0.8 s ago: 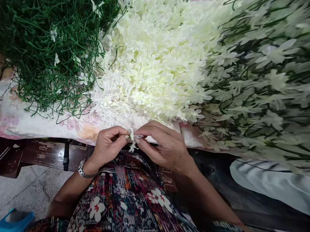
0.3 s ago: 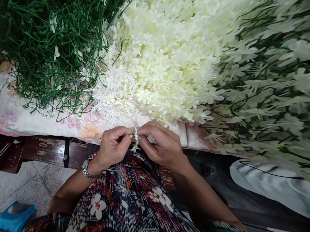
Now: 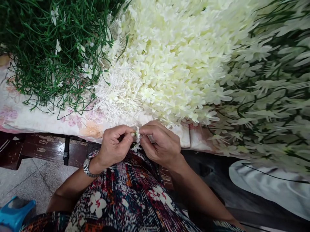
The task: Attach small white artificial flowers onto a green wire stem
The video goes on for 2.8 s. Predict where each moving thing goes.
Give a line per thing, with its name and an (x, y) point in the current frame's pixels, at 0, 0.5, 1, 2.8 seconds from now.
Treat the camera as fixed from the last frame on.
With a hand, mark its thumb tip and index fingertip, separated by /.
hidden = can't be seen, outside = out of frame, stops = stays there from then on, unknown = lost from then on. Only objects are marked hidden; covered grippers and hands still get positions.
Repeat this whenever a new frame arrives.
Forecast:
left hand: (133, 135)/(136, 139) (133, 135)/(133, 139) (135, 135)/(137, 139) (116, 134)/(124, 129)
right hand: (141, 135)/(138, 135) (145, 140)/(141, 135) (144, 139)/(139, 138) (219, 111)/(225, 95)

